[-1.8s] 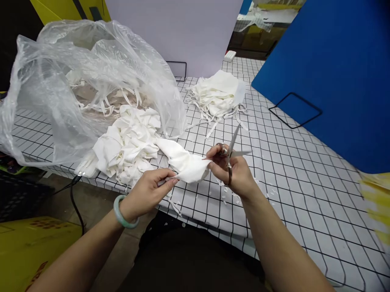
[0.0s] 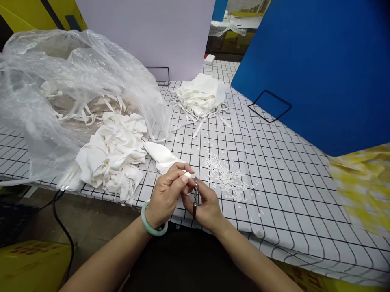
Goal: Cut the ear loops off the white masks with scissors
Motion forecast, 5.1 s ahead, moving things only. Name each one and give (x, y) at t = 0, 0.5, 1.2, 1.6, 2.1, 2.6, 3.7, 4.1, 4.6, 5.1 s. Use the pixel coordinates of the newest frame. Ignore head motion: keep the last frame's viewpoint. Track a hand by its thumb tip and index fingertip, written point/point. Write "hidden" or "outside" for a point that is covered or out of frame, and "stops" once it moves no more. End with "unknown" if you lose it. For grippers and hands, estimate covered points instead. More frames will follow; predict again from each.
metal scissors: (196, 193) (204, 196) (208, 195) (230, 199) (231, 192) (246, 180) (197, 163) (184, 169) (185, 157) (206, 191)
white face mask: (166, 160) (173, 162) (175, 161) (184, 164) (176, 167) (186, 171) (179, 179) (173, 187) (174, 198) (170, 169)
left hand: (186, 174)/(193, 187) (198, 191)/(198, 203) (203, 190)/(202, 200) (230, 190)/(231, 200) (203, 183)/(207, 192) (163, 138)/(162, 139) (171, 167)/(172, 170) (161, 163)/(160, 173) (175, 171)/(182, 183) (194, 178)/(197, 190)
right hand: (184, 195)/(187, 193) (191, 214)/(208, 209) (195, 208)/(217, 210) (217, 201)/(237, 215) (209, 197)/(212, 192) (217, 185)/(223, 184) (180, 169)/(184, 169) (170, 173)/(174, 172) (167, 172)/(171, 175) (193, 203)/(208, 205)

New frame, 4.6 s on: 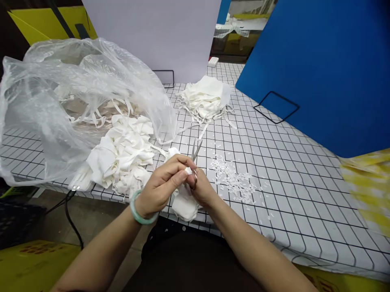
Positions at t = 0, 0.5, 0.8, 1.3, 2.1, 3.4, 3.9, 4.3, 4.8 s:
metal scissors: (194, 158) (215, 193) (220, 194) (221, 194) (246, 204) (208, 118) (181, 155) (214, 176) (201, 158)
white face mask: (184, 199) (179, 170) (182, 170) (183, 169) (200, 174) (205, 90) hidden hidden hidden
white face mask: hidden hidden hidden hidden hidden hidden (147, 140) (174, 160) (184, 164)
left hand: (187, 171)/(194, 184) (204, 179)/(207, 191) (207, 183)/(213, 192) (209, 186)/(216, 194) (243, 192)/(250, 202) (184, 142)/(188, 141) (164, 169)/(168, 166) (188, 163)/(188, 170) (178, 174)/(179, 182)
right hand: (176, 172)/(180, 176) (202, 204)/(217, 206) (206, 204)/(228, 210) (207, 203)/(227, 210) (232, 205)/(259, 222) (201, 122)/(210, 124) (172, 163)/(179, 159) (196, 184)/(205, 178) (195, 167)/(196, 158)

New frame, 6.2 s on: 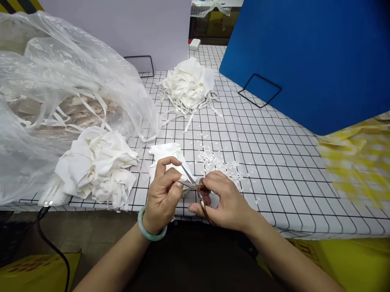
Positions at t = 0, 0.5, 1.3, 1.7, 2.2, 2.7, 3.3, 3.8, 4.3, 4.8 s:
metal scissors: (197, 187) (198, 189) (199, 190) (198, 190) (201, 191) (238, 190) (186, 162) (189, 174) (185, 175) (184, 195)
white face mask: (168, 161) (169, 160) (169, 158) (169, 159) (170, 159) (177, 166) (155, 162) (151, 160) (153, 163) (150, 166)
left hand: (181, 180)/(189, 188) (185, 182)/(189, 193) (186, 183)/(190, 194) (188, 185)/(193, 194) (191, 184)/(196, 195) (224, 177)/(228, 185) (129, 144)/(132, 143) (172, 179)/(172, 186) (175, 191)/(177, 199) (166, 180)/(179, 190)
right hand: (186, 205)/(208, 203) (186, 207)/(210, 206) (188, 206)/(211, 206) (187, 208)/(209, 207) (191, 204)/(215, 210) (226, 192)/(229, 198) (177, 173)/(184, 167) (177, 181)/(175, 174) (178, 179)/(178, 176) (170, 195)/(174, 192)

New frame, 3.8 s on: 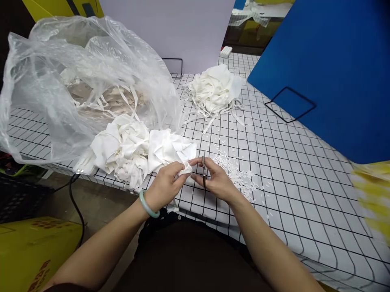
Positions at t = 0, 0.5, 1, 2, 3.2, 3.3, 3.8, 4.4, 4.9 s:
metal scissors: (204, 170) (200, 170) (196, 189) (210, 188) (260, 191) (267, 187) (188, 167) (213, 113) (231, 163)
white face mask: (171, 151) (173, 153) (171, 155) (177, 159) (190, 164) (189, 163) (176, 179) (217, 70) hidden
left hand: (188, 171)/(186, 178) (190, 181)/(190, 190) (186, 168)/(196, 180) (200, 180)/(206, 191) (233, 179)/(237, 192) (231, 181)/(232, 194) (166, 169)/(168, 170) (226, 112)/(223, 103) (197, 160)/(196, 149)
right hand: (192, 175)/(191, 168) (193, 173)/(193, 170) (184, 185)/(187, 184) (196, 200)/(217, 205) (242, 188)/(243, 197) (249, 189)/(244, 187) (187, 173)/(191, 173) (213, 123)/(214, 126) (220, 170)/(226, 170)

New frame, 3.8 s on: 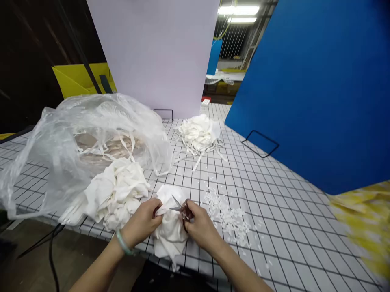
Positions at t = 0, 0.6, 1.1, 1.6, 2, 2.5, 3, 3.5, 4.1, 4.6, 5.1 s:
metal scissors: (182, 209) (200, 157) (221, 203) (206, 202) (204, 199) (198, 201) (195, 197) (197, 234) (202, 211) (202, 226) (215, 235)
white face mask: (170, 225) (199, 127) hidden hidden hidden hidden hidden hidden hidden hidden hidden
white face mask: hidden hidden hidden (133, 181) (148, 182) (169, 195) (167, 193) (164, 194) (167, 198) (166, 195) (174, 196)
left hand: (159, 213)/(162, 214) (209, 157)/(206, 149) (190, 202)/(188, 189) (175, 203)/(183, 201) (179, 192)/(183, 195) (175, 221)/(181, 222) (188, 207)/(193, 221) (188, 197)/(195, 203) (186, 217)/(188, 229) (190, 210)/(197, 222) (203, 220)/(209, 229)
right hand: (181, 217)/(184, 217) (201, 166)/(202, 168) (212, 212)/(217, 211) (193, 207)/(201, 206) (191, 204)/(199, 203) (199, 210)/(198, 200) (198, 207)/(198, 200) (192, 235)/(193, 232) (191, 212)/(196, 208) (188, 230)/(197, 224) (206, 249)/(221, 250)

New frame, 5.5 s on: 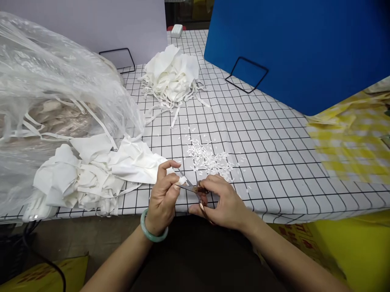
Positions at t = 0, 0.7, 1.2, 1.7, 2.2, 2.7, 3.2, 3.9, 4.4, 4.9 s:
metal scissors: (195, 189) (193, 191) (199, 190) (203, 188) (202, 189) (218, 184) (151, 173) (159, 166) (180, 181) (191, 189)
white face mask: (138, 163) (140, 163) (143, 161) (148, 161) (147, 162) (156, 170) (138, 172) (139, 169) (146, 169) (151, 162)
left hand: (179, 182)/(186, 191) (181, 186)/(186, 197) (189, 182)/(194, 194) (196, 180)/(198, 192) (196, 184)/(199, 193) (155, 186)/(158, 186) (128, 167)/(127, 171) (140, 180)/(151, 186) (155, 176)/(166, 187) (171, 183)/(177, 197)
right hand: (186, 207)/(203, 201) (184, 209)/(200, 204) (189, 203)/(209, 206) (195, 202)/(215, 205) (193, 203)/(215, 206) (202, 187)/(207, 184) (139, 184)/(149, 172) (144, 179)/(155, 168) (165, 196)/(173, 185) (181, 208)/(201, 202)

